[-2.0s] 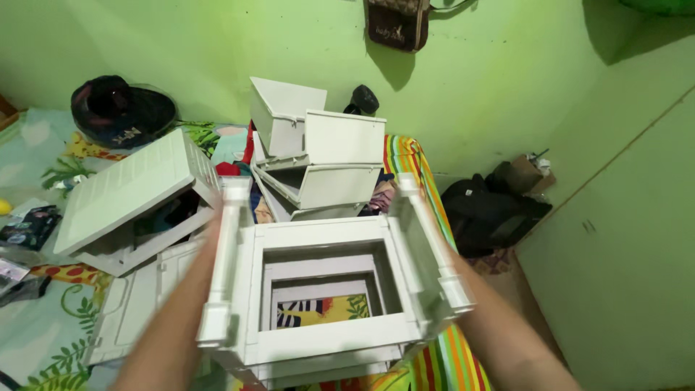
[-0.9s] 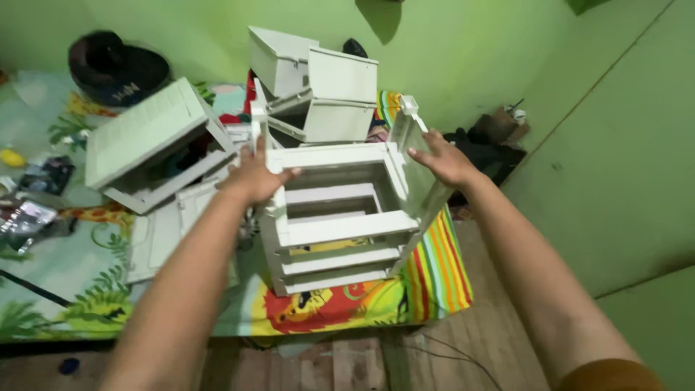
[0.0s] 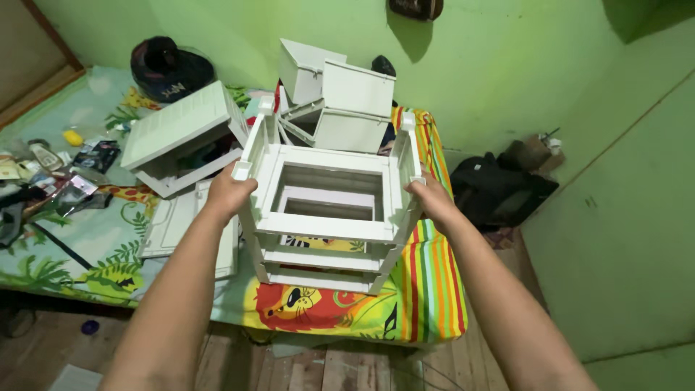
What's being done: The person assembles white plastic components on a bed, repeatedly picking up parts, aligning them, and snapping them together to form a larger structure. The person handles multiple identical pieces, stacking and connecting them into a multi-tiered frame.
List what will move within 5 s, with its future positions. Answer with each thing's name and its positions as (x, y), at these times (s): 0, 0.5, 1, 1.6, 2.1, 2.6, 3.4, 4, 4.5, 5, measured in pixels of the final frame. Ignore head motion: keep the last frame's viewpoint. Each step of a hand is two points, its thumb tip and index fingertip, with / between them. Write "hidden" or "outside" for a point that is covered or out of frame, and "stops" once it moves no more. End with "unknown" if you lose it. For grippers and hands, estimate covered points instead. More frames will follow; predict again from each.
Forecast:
white plastic multi-tier frame: (329, 215) (325, 223) (307, 216) (398, 222) stops
white ribbed plastic panel: (78, 380) (78, 380) (78, 380) (78, 380) (78, 380) (78, 380) (78, 380) (78, 380) outside outside
left hand: (254, 183)/(249, 163) (252, 178)/(227, 151) (271, 199)/(242, 152) (152, 198)/(130, 165) (126, 200)/(99, 170) (3, 224)/outside outside outside outside outside
right hand: (408, 187)/(410, 168) (401, 181)/(423, 157) (388, 201)/(417, 160) (191, 203)/(214, 166) (119, 189)/(143, 155) (39, 226)/(55, 177) outside outside/(85, 375) stops

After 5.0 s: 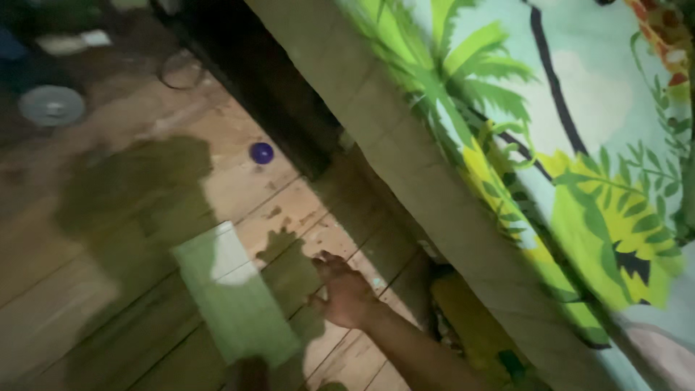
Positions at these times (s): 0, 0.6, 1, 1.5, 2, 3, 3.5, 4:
white ribbed plastic panel: (236, 299) (506, 265) hidden hidden hidden hidden hidden hidden
left hand: (279, 318)/(264, 316) (300, 164)/(290, 167) unknown
right hand: (309, 300)/(317, 258) (410, 292)/(440, 179) unknown

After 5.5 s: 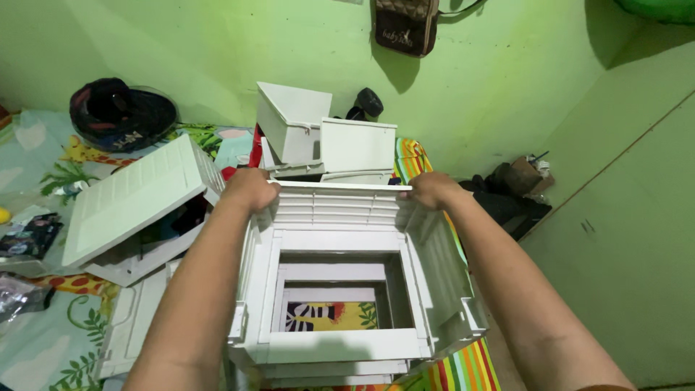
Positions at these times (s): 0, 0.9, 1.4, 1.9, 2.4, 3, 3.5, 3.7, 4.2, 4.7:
white plastic multi-tier frame: (345, 299) (349, 291) (344, 288) (341, 288) (340, 288) (353, 285) stops
white plastic box section with lid: (141, 210) (141, 210) (141, 210) (141, 210) (141, 210) (160, 213) (158, 218) (150, 218) (153, 230) (159, 225)
left hand: (275, 185)/(266, 182) (267, 171)/(268, 184) (265, 176)/(266, 185) (263, 176)/(266, 187) (265, 172)/(262, 181) (218, 203)/(196, 201) (175, 218)/(174, 217) (163, 209)/(158, 208) (142, 194)/(139, 191) (141, 192)/(143, 187)
right hand: (399, 196)/(416, 195) (422, 170)/(424, 189) (422, 178)/(418, 185) (401, 184)/(417, 196) (326, 172)/(335, 147) (292, 199)/(316, 200) (303, 202)/(319, 198) (301, 203)/(318, 200) (304, 206)/(319, 201) (309, 208)/(322, 197)

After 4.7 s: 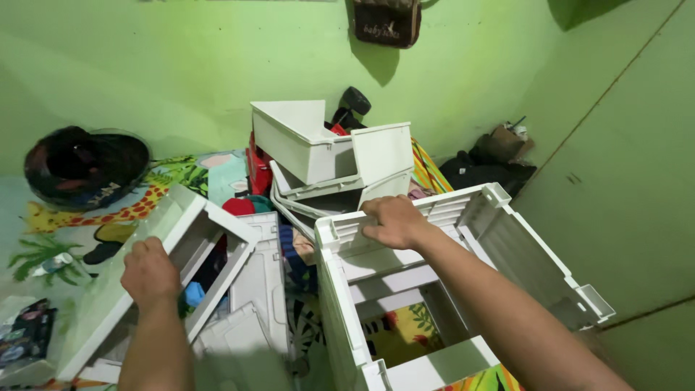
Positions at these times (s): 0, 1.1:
white plastic multi-tier frame: (429, 295) (410, 325)
white ribbed plastic panel: (410, 222) (389, 236)
white plastic box section with lid: (157, 285) (306, 198)
left hand: (158, 256)/(158, 251) (289, 139)/(291, 111)
right hand: (367, 231)/(372, 217) (417, 218)/(393, 211)

